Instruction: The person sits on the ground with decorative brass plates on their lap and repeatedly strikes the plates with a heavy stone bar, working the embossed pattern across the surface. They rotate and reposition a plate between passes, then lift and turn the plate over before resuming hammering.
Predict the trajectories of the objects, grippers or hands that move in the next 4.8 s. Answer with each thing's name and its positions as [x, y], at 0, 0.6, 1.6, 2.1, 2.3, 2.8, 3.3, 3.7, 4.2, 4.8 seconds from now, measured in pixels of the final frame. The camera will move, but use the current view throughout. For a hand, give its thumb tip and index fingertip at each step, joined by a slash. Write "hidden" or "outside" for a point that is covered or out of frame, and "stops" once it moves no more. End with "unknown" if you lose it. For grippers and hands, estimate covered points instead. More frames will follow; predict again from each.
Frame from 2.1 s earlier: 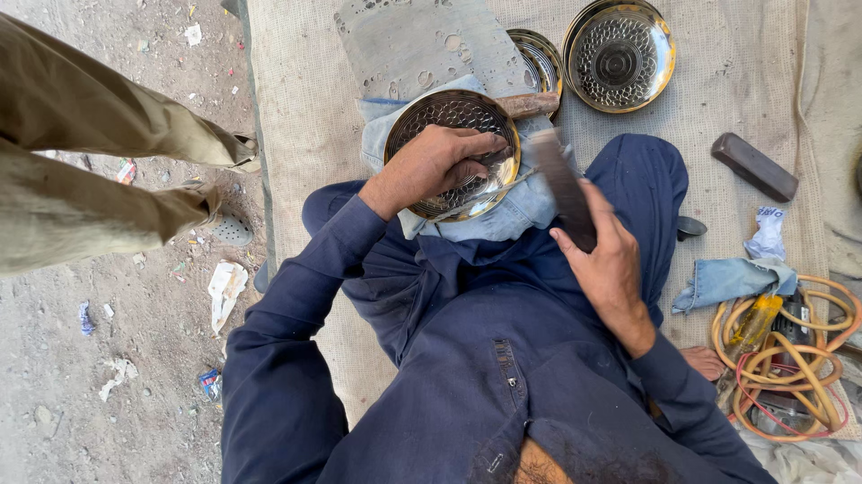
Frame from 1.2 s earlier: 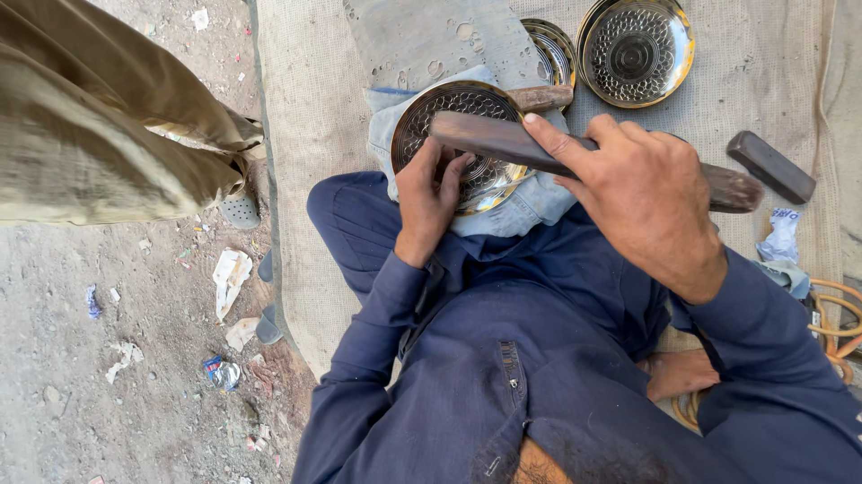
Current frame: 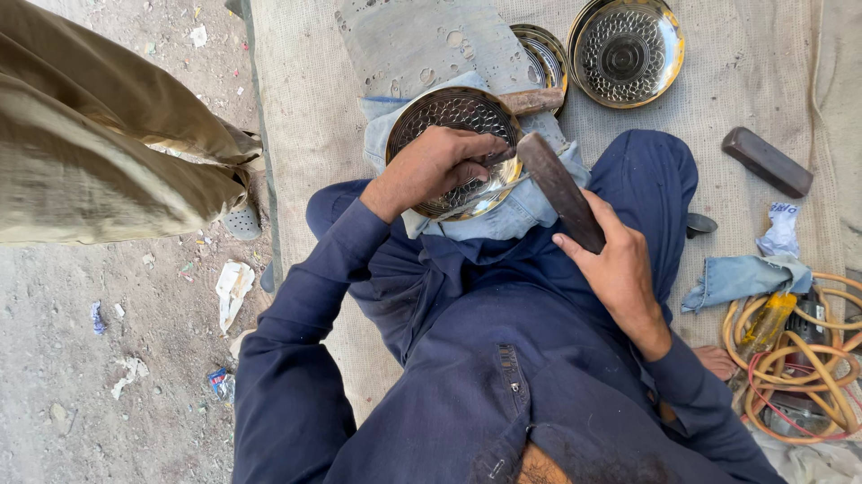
long dark striking bar: [572, 208] [570, 203] [594, 196] [585, 166] [593, 144] [592, 123] [565, 102] [538, 113] [537, 117] [601, 140]
small metal punch: [496, 157] [471, 145] [467, 117] [504, 120] [496, 117] [475, 114] [462, 111] [448, 121] [443, 124] [468, 119]
left hand: [489, 177]/[509, 142] [469, 162]/[481, 136] [475, 135]/[467, 102] [498, 140]/[518, 101] [497, 137]/[512, 95] [483, 124]/[477, 91] [475, 124]/[465, 84] [461, 131]/[444, 107] [459, 134]/[438, 114] [481, 132]/[466, 87]
right hand: [553, 239]/[580, 189] [549, 235]/[576, 185] [571, 216]/[597, 167] [579, 204]/[606, 146] [579, 183]/[617, 123] [574, 154]/[556, 87] [556, 136]/[560, 61] [534, 142]/[503, 72] [529, 148]/[501, 77] [575, 171]/[564, 99]

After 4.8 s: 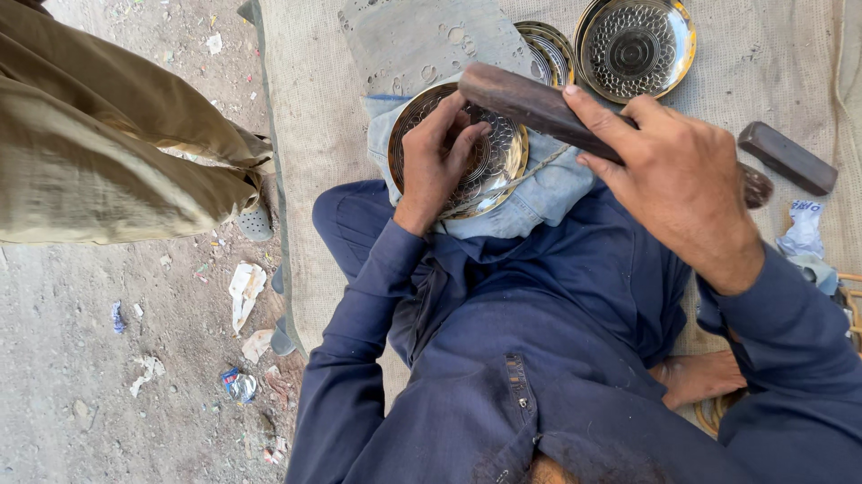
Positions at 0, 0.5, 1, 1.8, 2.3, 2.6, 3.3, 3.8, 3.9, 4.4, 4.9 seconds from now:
long dark striking bar: [606, 134] [620, 173] [581, 214] [600, 111] [596, 145] [597, 139] [605, 144] [591, 212] [616, 221] [602, 226] [605, 197]
small metal punch: [471, 117] [511, 124] [521, 142] [475, 118] [447, 136] [476, 121] [489, 126] [519, 143] [520, 148] [513, 143] [512, 140]
left hand: [485, 130]/[470, 84] [503, 147]/[523, 101] [506, 157]/[538, 132] [482, 138]/[476, 96] [468, 137]/[444, 111] [483, 141]/[476, 104] [496, 146]/[501, 107] [502, 163]/[533, 135] [507, 164]/[538, 138] [504, 165]/[526, 137] [501, 163]/[526, 132]
right hand: [581, 167]/[567, 93] [588, 200]/[641, 142] [562, 242]/[595, 196] [569, 148]/[601, 52] [561, 176]/[533, 96] [581, 170]/[588, 84] [579, 189]/[625, 114] [568, 245]/[604, 201] [571, 243]/[613, 213] [571, 247]/[608, 213] [566, 225]/[610, 184]

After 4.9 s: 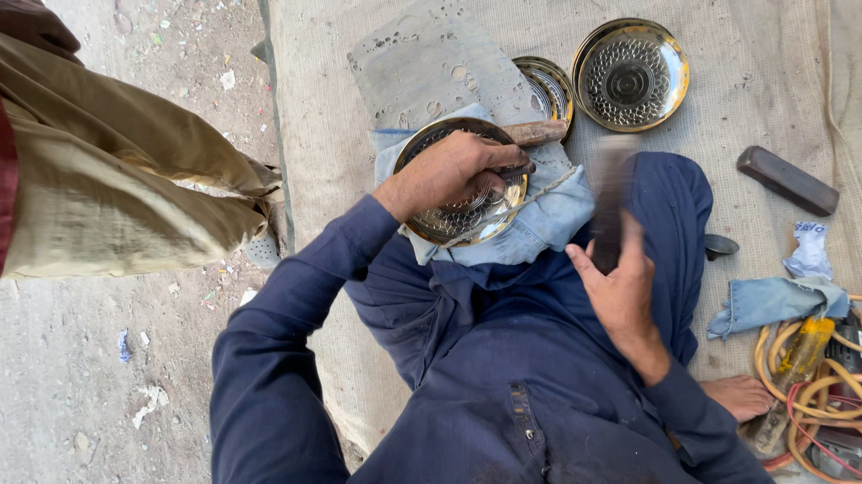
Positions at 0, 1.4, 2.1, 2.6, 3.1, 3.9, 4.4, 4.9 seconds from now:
long dark striking bar: [609, 222] [596, 190] [595, 230] [598, 256] [595, 236] [610, 223] [584, 222] [585, 224]
small metal punch: [515, 169] [488, 160] [513, 172] [519, 193] [498, 169] [503, 177] stops
left hand: [505, 191]/[528, 161] [491, 180]/[494, 142] [502, 192]/[526, 163] [508, 207]/[538, 184] [498, 191]/[513, 156] [497, 197]/[518, 161] stops
right hand: [571, 251]/[613, 210] [573, 216]/[595, 145] [569, 265]/[608, 218] [574, 281]/[608, 247] [573, 267]/[604, 225] [577, 250]/[614, 208] [564, 261]/[594, 206] [564, 259]/[597, 207]

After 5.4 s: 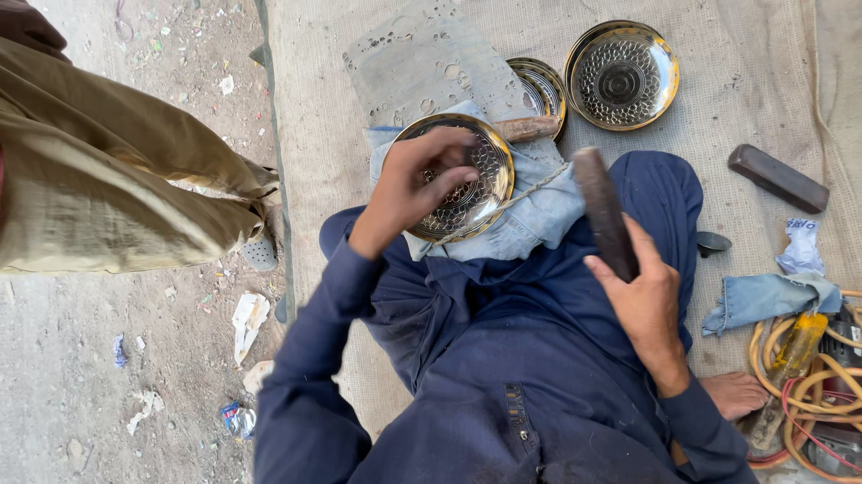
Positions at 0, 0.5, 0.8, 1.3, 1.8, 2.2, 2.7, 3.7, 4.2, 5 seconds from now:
long dark striking bar: [610, 231] [668, 241] [703, 258] hidden hidden hidden hidden hidden hidden hidden
small metal punch: [461, 156] [373, 463] outside [371, 465] [332, 264] [380, 233] [418, 231] stops
round black knob tool: [713, 243] [713, 243] [713, 243] [713, 243] [709, 236] [671, 194] [463, 188] [453, 147] [479, 162] [436, 164]
left hand: [475, 176]/[475, 141] outside outside outside/[415, 480] [336, 239]/[351, 239] [394, 212]/[386, 208] [439, 207]/[419, 197] [425, 211]/[417, 200] stops
right hand: [588, 261]/[625, 216] [640, 249]/[661, 230] [668, 260]/[692, 248] [695, 283]/[715, 260] [713, 221]/[721, 214] [673, 189]/[678, 200] [482, 174]/[493, 149] [449, 179]/[453, 163] [469, 195]/[474, 179] [442, 182]/[446, 165]

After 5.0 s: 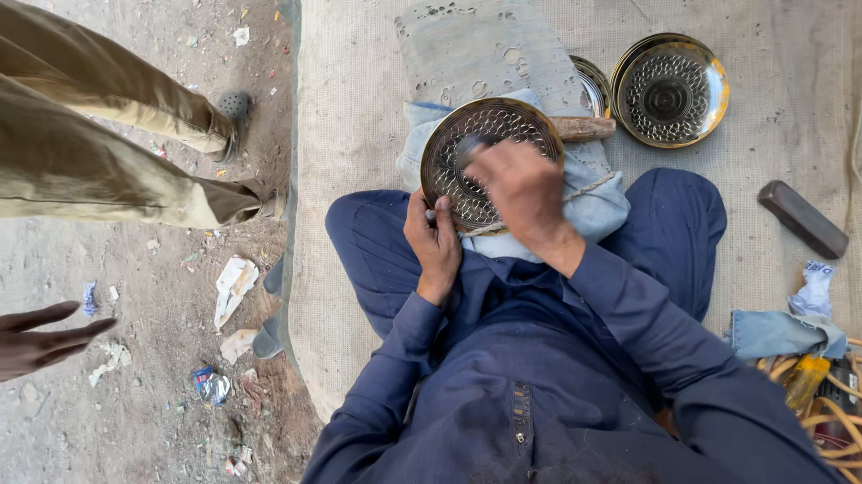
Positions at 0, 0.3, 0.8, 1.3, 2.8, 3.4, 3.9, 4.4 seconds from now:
small metal punch: [430, 215] [430, 216] [413, 199] [493, 279] [507, 221] [514, 227] [409, 176] hidden
embossed brass plate: [492, 165] [491, 166] [487, 168] [574, 231] [605, 83] stops
embossed brass plate: [669, 91] [669, 91] [669, 91] [669, 91] [705, 114] [556, 130] [520, 161] [514, 162]
round black knob tool: [473, 152] [548, 141] [720, 311] [727, 294] stops
left hand: [442, 196]/[438, 184] [443, 197]/[439, 186] [433, 189]/[438, 187] [510, 253]/[518, 229] [525, 220]/[508, 218] [513, 230]/[515, 213] [436, 165]/[430, 153] [467, 134]/[457, 134]
right hand: [471, 172]/[480, 155] [541, 170]/[558, 152] [726, 294]/[737, 296] [594, 214]/[605, 200] [770, 107]/[744, 103] [621, 89]/[608, 80] [533, 105]/[547, 102] [537, 106]/[541, 95]

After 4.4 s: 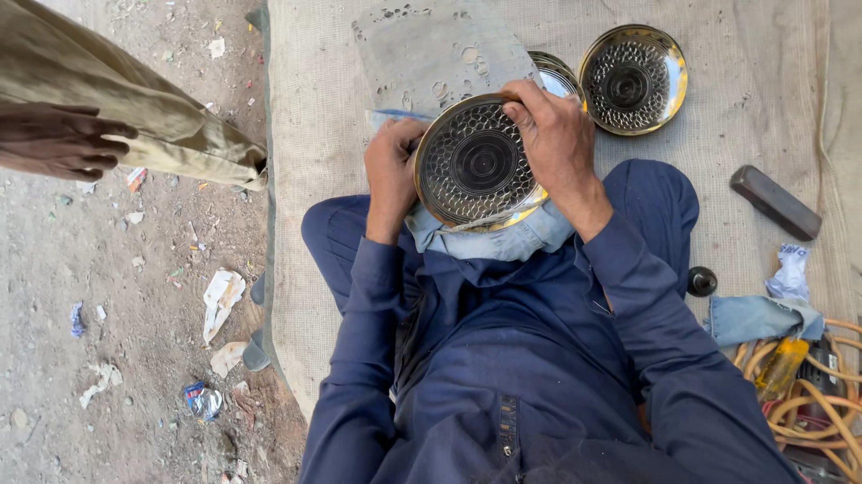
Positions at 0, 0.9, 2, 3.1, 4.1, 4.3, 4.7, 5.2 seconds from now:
long dark striking bar: hidden hidden [650, 219] [568, 140] [601, 227] [605, 234] [618, 179] [597, 172]
small metal punch: hidden hidden [441, 153] hidden [517, 156] [519, 158] [494, 138] hidden
left hand: [438, 136]/[429, 136] [344, 229]/[335, 222] [461, 156]/[438, 137] [462, 157]/[448, 144] [506, 175]/[539, 146] [509, 174]/[541, 150] [500, 158]/[509, 123] [460, 153]/[451, 148]
right hand: [501, 104]/[506, 93] [683, 285]/[686, 270] [609, 231]/[626, 211] [598, 148]/[527, 97] [570, 254]/[609, 219] [569, 255]/[609, 219] [579, 214]/[622, 155] [554, 194]/[540, 117]

